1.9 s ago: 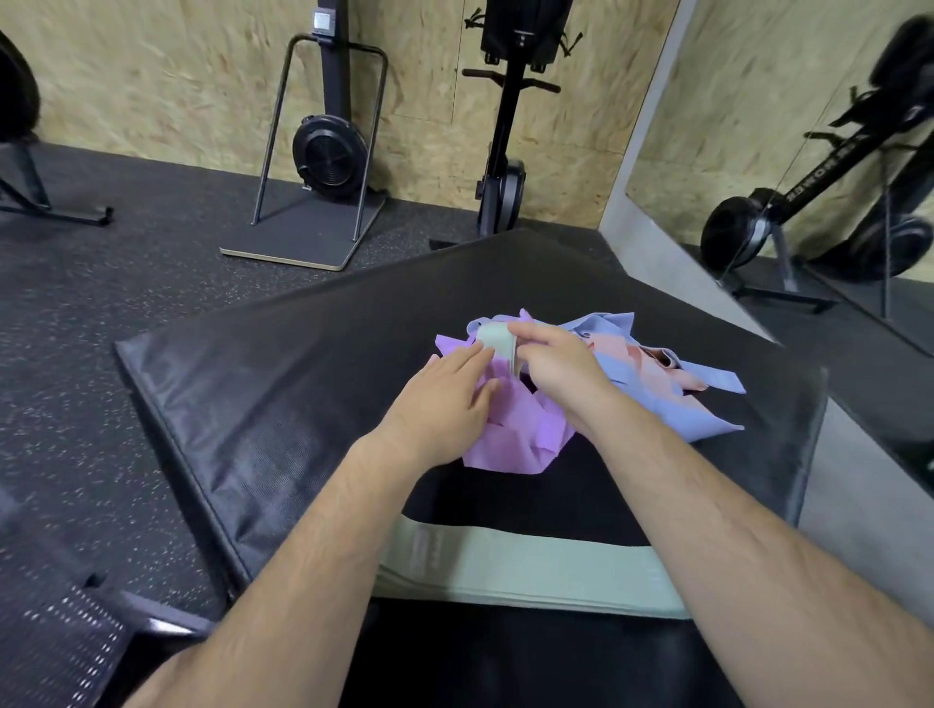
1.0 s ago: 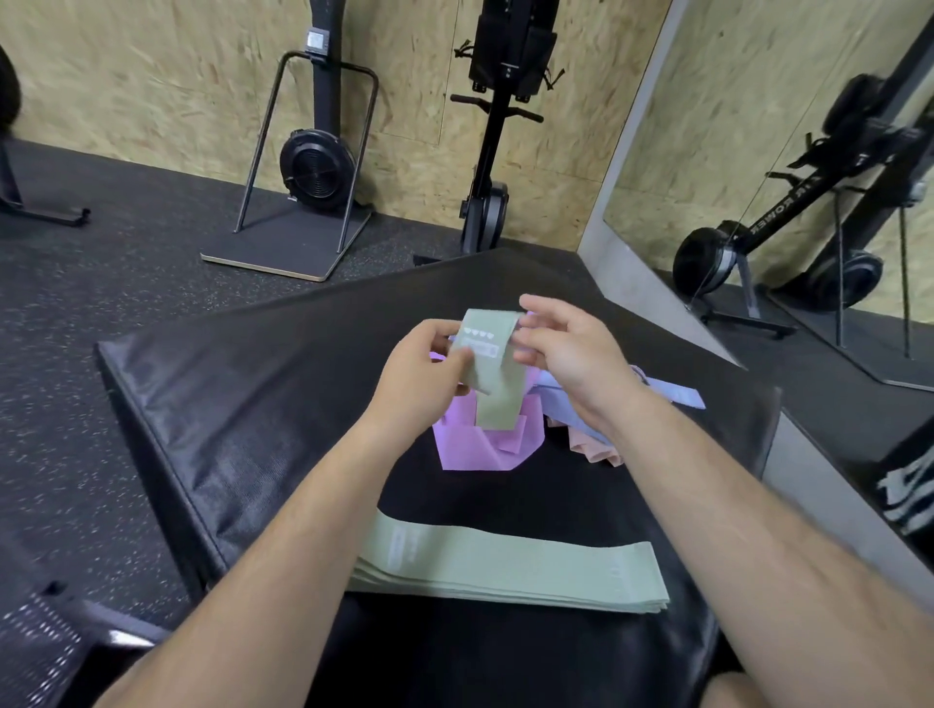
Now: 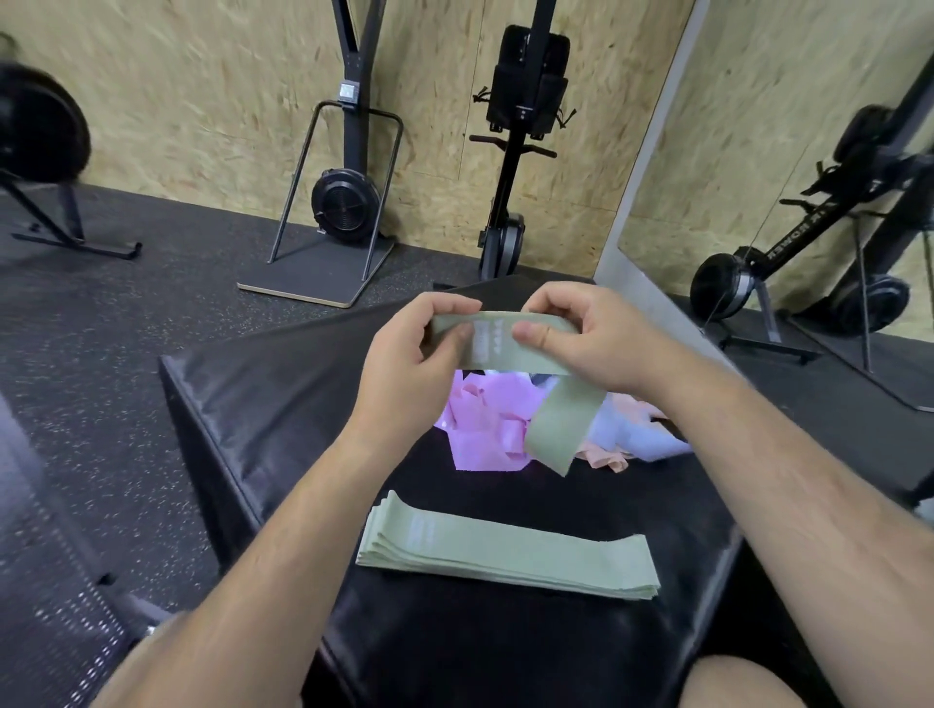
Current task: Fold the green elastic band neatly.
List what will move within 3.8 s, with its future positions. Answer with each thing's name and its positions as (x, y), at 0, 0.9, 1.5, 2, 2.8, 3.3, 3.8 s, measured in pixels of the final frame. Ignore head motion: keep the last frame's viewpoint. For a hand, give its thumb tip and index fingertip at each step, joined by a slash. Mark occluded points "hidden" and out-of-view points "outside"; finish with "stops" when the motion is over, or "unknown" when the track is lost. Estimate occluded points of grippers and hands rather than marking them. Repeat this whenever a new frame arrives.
green elastic band: (552, 372) (533, 550) (530, 558) (519, 557) (517, 538) (505, 550) (520, 540)
left hand: (458, 330)/(478, 310) (414, 480)/(420, 472) (400, 496)/(409, 503) (401, 500)/(401, 495) (441, 534)/(437, 490) (442, 533)/(432, 478) (501, 543)/(488, 501)
right hand: (511, 329)/(525, 337) (458, 504)/(473, 517) (444, 517)/(466, 524) (437, 522)/(468, 525) (493, 524)/(521, 531) (501, 537)/(535, 535) (546, 532)/(559, 535)

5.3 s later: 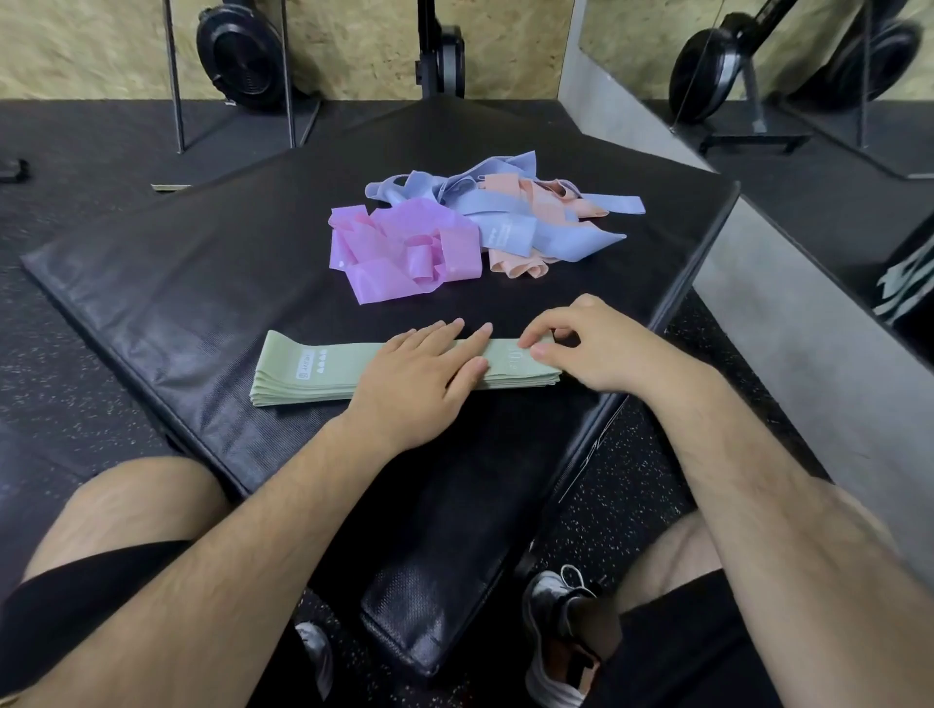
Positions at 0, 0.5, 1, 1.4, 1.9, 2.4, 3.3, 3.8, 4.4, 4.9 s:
green elastic band: (401, 365) (395, 364) (409, 363) (415, 364) (413, 370) (409, 398) (372, 392) (182, 235) (176, 227) (172, 225)
stack of green elastic bands: (404, 377) (404, 377) (405, 377) (410, 378) (408, 375) (404, 399) (366, 388) (177, 242) (175, 233) (173, 232)
left hand: (479, 359)/(485, 323) (473, 366)/(446, 325) (405, 386)/(407, 330) (398, 362)/(413, 335) (386, 374)/(386, 350) (352, 401)/(354, 357) (254, 410)/(236, 389) (75, 270)/(65, 267) (94, 255)/(77, 255) (96, 254)/(93, 262)
right hand: (529, 349)/(518, 347) (489, 330)/(477, 321) (432, 390)/(416, 340) (430, 360)/(421, 341) (434, 369)/(433, 344) (499, 399)/(465, 355) (498, 373)/(508, 350) (309, 212)/(320, 217) (280, 212)/(302, 218) (280, 213)/(287, 217)

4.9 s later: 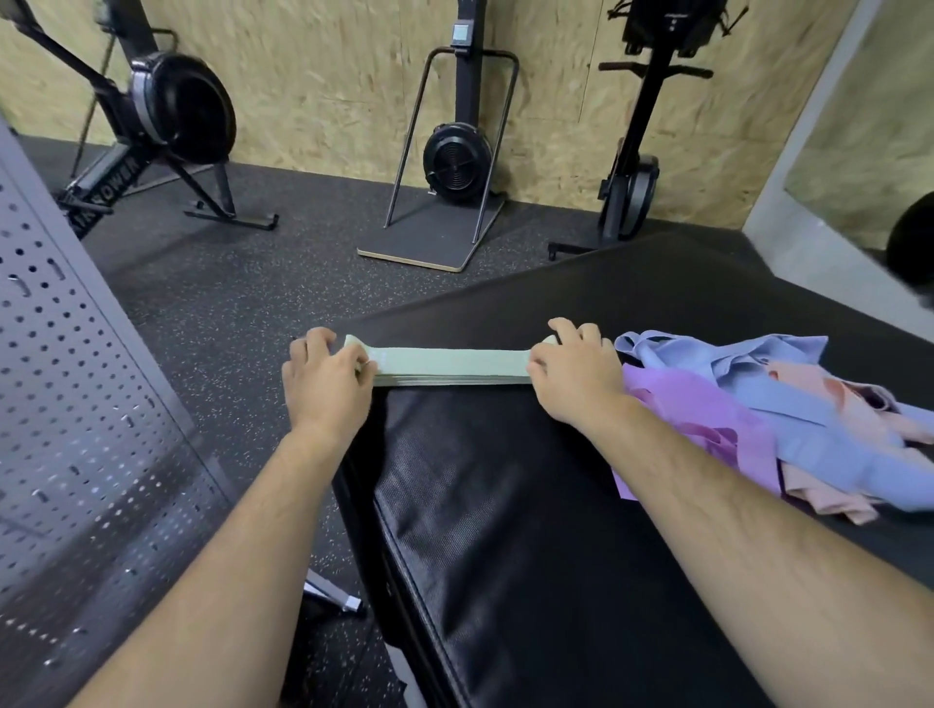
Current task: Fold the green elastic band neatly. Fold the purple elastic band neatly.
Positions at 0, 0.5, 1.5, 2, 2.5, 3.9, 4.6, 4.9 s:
purple elastic band: hidden (685, 430) (743, 478) outside outside outside (733, 662) (692, 634)
left hand: (366, 363)/(359, 368) (604, 436)/(596, 420) (741, 483)/(739, 475) outside outside outside (578, 561)/(570, 549) (544, 543)/(540, 536)
right hand: (539, 359)/(537, 359) (638, 463)/(633, 438) (788, 479)/(768, 465) outside outside outside/(929, 634) (636, 593)/(665, 611) (597, 562)/(628, 576)

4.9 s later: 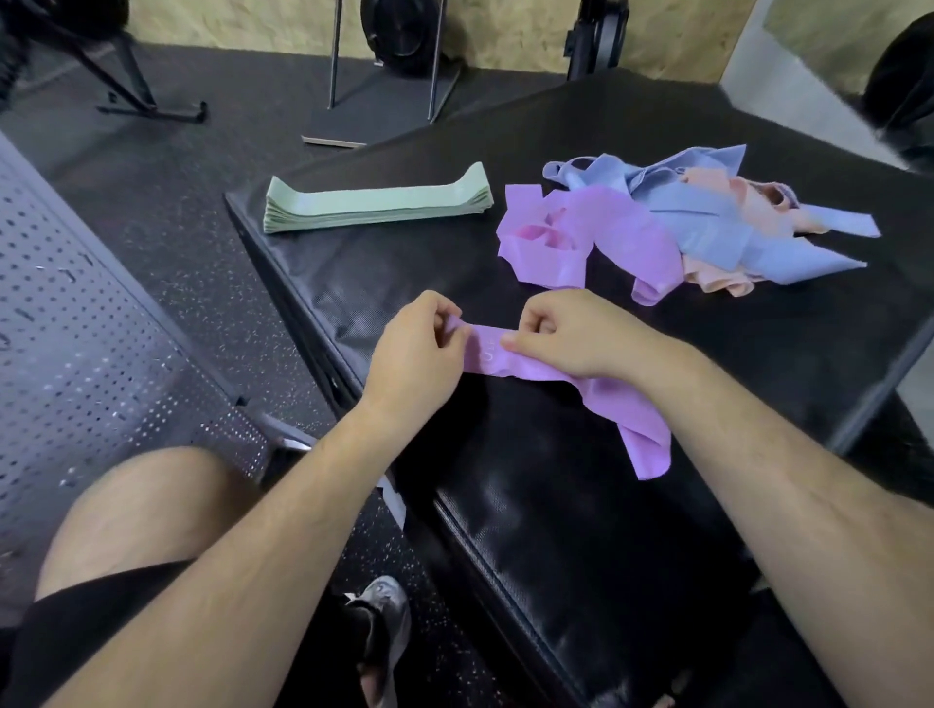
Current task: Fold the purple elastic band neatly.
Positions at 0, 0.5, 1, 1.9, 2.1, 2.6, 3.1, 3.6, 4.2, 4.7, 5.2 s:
purple elastic band: (581, 380) (579, 376) (577, 372) (581, 366) (608, 370) (630, 370) (616, 372) (629, 375) (602, 355) stops
left hand: (459, 325)/(456, 321) (447, 322)/(447, 324) (499, 348)/(490, 303) (508, 344)/(487, 301) (573, 350)/(561, 307) (608, 363)/(596, 312) (667, 369)/(663, 326) (676, 377)/(677, 325) (641, 316)/(648, 289) (561, 299)/(561, 290) (570, 299)/(563, 282)
right hand: (505, 337)/(532, 346) (519, 347)/(548, 351) (521, 349)/(550, 354) (601, 355)/(649, 369) (604, 354)/(648, 368) (661, 364)/(682, 368) (686, 378)/(695, 378) (709, 389)/(713, 373) (648, 331)/(644, 315) (572, 306)/(557, 276) (588, 283)/(566, 279)

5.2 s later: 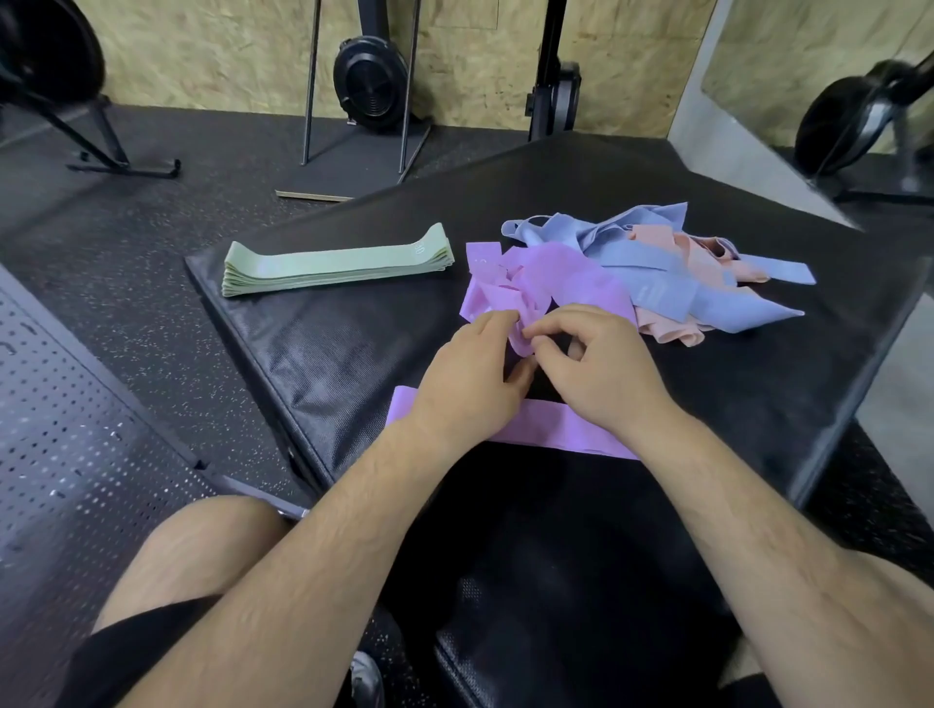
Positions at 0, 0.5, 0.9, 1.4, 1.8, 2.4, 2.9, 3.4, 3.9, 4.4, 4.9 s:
purple elastic band: (514, 324) (525, 314) (526, 347) (525, 362) (538, 369) (524, 379) (524, 381) (524, 382) (519, 380) (519, 381) (524, 390)
left hand: (527, 358)/(520, 340) (523, 331)/(524, 337) (497, 340)/(511, 351) (520, 354)/(520, 324) (511, 323)/(500, 329) (541, 363)/(535, 307) (531, 321)/(514, 285) (529, 322)/(518, 271) (510, 297)/(510, 308) (518, 316)/(519, 304) (536, 316)/(531, 297)
right hand: (543, 342)/(522, 339) (560, 344)/(552, 311) (534, 358)/(534, 352) (546, 312)/(552, 334) (533, 342)/(539, 316) (567, 305)/(579, 287) (561, 332)/(574, 290) (551, 327)/(551, 307) (540, 335)/(537, 323) (543, 323)/(541, 335) (522, 336)/(515, 338)

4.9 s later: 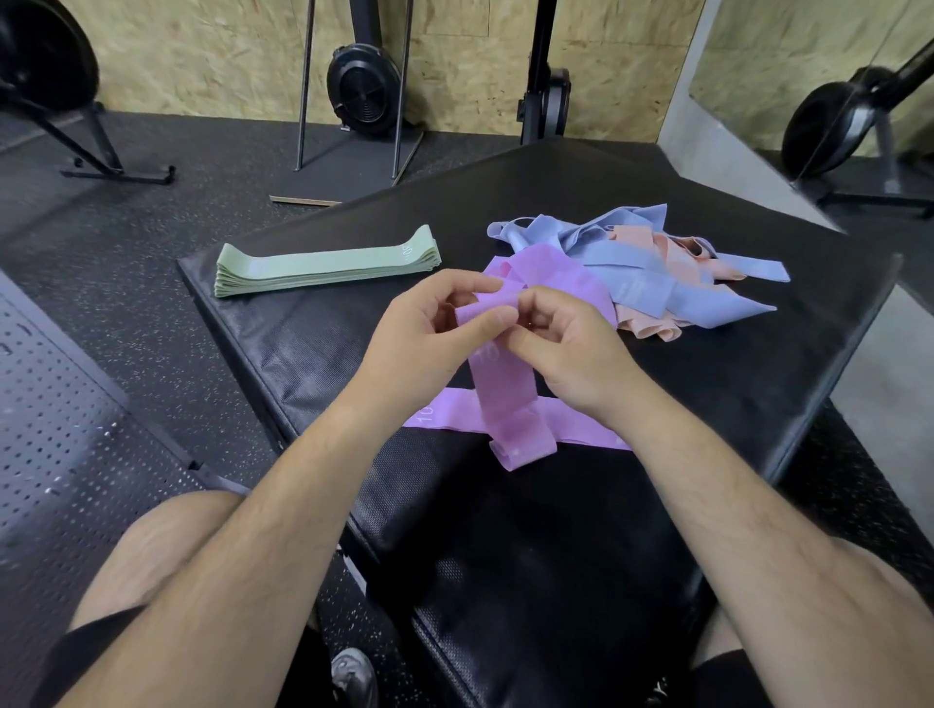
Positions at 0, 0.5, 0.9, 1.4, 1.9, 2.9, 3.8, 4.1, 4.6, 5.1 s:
purple elastic band: (505, 382) (525, 370) (512, 398) (509, 414) (513, 414) (540, 416) (515, 410) stops
left hand: (510, 308)/(506, 292) (423, 288)/(420, 304) (394, 355)/(387, 370) (388, 377)/(375, 387) (441, 402)/(435, 358) (528, 407)/(521, 362) (597, 420)/(586, 372) (595, 419)/(581, 374) (597, 423)/(601, 381) (587, 400)/(581, 352)
right hand: (500, 329)/(494, 331) (485, 336)/(512, 358) (477, 380)/(510, 390) (467, 397)/(503, 399) (478, 396)/(509, 398) (533, 407)/(572, 413) (600, 410)/(628, 421) (617, 414)/(626, 421) (658, 436)/(655, 410) (632, 401)/(622, 400)

